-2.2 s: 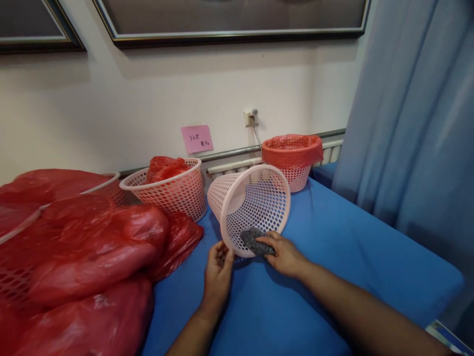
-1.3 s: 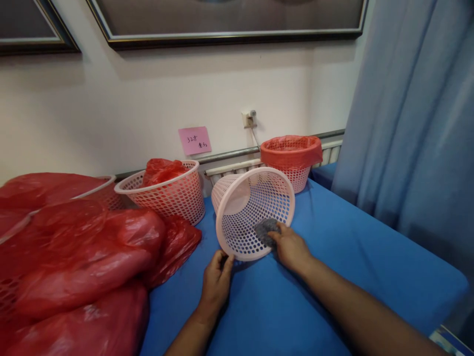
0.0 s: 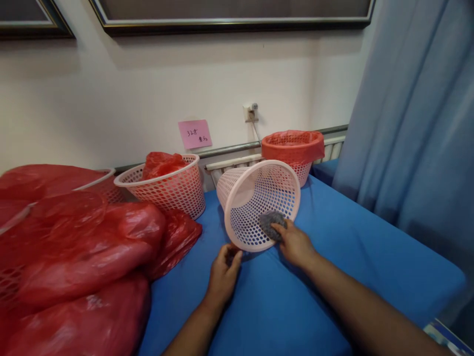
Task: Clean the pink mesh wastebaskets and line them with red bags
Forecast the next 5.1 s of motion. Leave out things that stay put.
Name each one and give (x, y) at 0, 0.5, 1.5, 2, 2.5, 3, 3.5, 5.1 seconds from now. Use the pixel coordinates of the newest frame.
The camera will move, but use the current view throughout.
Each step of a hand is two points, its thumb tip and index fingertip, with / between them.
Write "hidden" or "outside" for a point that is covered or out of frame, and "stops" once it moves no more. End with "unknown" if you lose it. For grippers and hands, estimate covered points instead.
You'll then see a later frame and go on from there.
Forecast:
pink mesh wastebasket: (258, 205) (249, 204) (257, 205) (255, 205) (259, 206) (239, 205) (249, 196) (252, 202)
dark gray scrubbing cloth: (272, 224) (252, 237) (272, 224) (278, 215) (290, 185) (244, 242) (208, 218) (238, 256)
right hand: (285, 240)/(272, 223) (273, 259)/(250, 238) (284, 243)/(269, 226) (287, 235)/(275, 219) (299, 199)/(288, 189) (255, 250)/(239, 234) (227, 231)/(214, 226) (255, 267)/(242, 272)

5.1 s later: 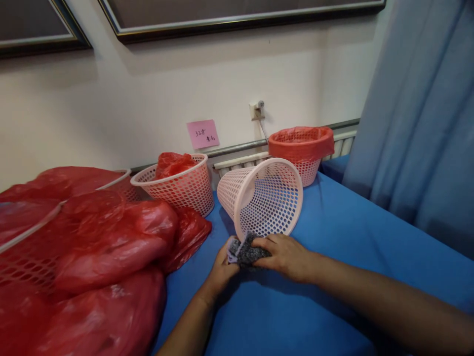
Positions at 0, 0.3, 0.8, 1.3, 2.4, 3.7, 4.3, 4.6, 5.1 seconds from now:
pink mesh wastebasket: (260, 200) (258, 202) (254, 204) (256, 203) (255, 204) (264, 209) (265, 209) (261, 205) (247, 197)
dark gray scrubbing cloth: (247, 252) (267, 252) (296, 191) (256, 220) (248, 204) (276, 204) (287, 228) (323, 202) (293, 230)
right hand: (264, 263)/(251, 267) (281, 259)/(278, 264) (306, 207)/(295, 200) (258, 223)/(250, 207) (247, 204)/(245, 191) (282, 217)/(275, 206) (304, 241)/(290, 230) (327, 216)/(328, 202) (297, 235)/(295, 222)

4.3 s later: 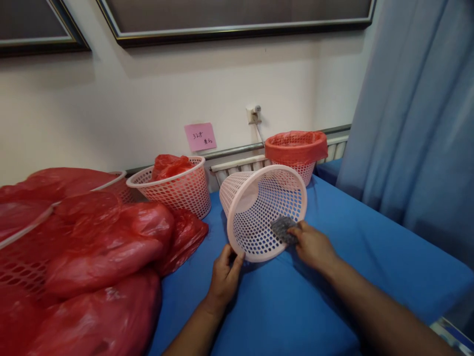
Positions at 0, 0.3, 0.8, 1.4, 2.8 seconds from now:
pink mesh wastebasket: (261, 211) (258, 207) (244, 200) (251, 209) (248, 203)
dark gray scrubbing cloth: (284, 229) (318, 203) (289, 231) (291, 236) (299, 238)
red plastic liner bag: (184, 238) (184, 238) (184, 238) (184, 238) (191, 263)
left hand: (244, 252)/(244, 250) (239, 246)/(237, 250) (209, 198)/(207, 209) (212, 202)/(214, 212) (121, 265)/(125, 237)
right hand: (300, 242)/(287, 231) (321, 217)/(322, 203) (293, 236)/(292, 223) (297, 239)/(293, 230) (231, 288)/(231, 287)

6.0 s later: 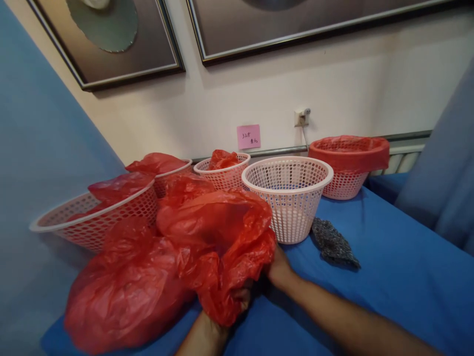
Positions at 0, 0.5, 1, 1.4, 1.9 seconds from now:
red plastic liner bag: (226, 245) (263, 240) (268, 257) (248, 252) (237, 261)
left hand: (224, 265)/(225, 269) (253, 265)/(254, 262) (279, 262)/(268, 240) (212, 241)/(206, 236) unknown
right hand: (252, 249)/(253, 235) (284, 242)/(285, 230) (280, 247)/(279, 237) (296, 227)/(291, 225) (304, 226)/(299, 227)

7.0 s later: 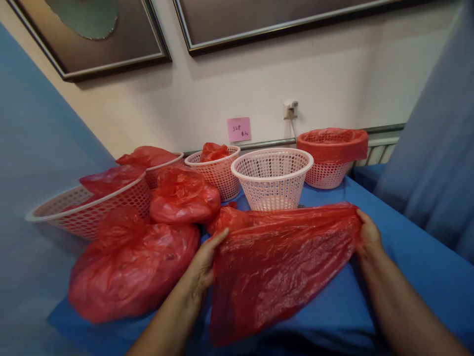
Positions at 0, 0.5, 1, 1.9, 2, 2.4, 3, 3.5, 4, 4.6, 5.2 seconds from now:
red plastic liner bag: (278, 265) (203, 203) (235, 118) (271, 144) (272, 145) (272, 145) (271, 145) (267, 146) (268, 145) (268, 147) (267, 159)

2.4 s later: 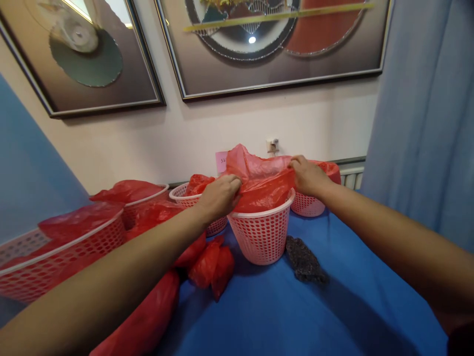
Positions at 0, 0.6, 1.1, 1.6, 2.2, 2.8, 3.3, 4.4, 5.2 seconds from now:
pink mesh wastebasket: (260, 227) (260, 227) (260, 227) (260, 227) (260, 227) (260, 227) (260, 227) (269, 233) (271, 235)
red plastic liner bag: (261, 182) (260, 183) (257, 184) (257, 182) (257, 185) (256, 195) (254, 192) (267, 193) (270, 195)
left hand: (241, 196)/(242, 195) (227, 196)/(244, 191) (218, 188)/(213, 189) (234, 200)/(239, 193) (230, 211)/(232, 216) (224, 225)/(228, 227) (220, 223)/(226, 216) (227, 217)/(233, 210) unknown
right hand: (295, 180)/(284, 172) (286, 200)/(284, 198) (300, 186)/(297, 186) (293, 188)/(287, 189) (298, 201)/(295, 203) (299, 210)/(295, 210) (287, 213)/(278, 210) (306, 207)/(295, 193) (285, 232)/(276, 226)

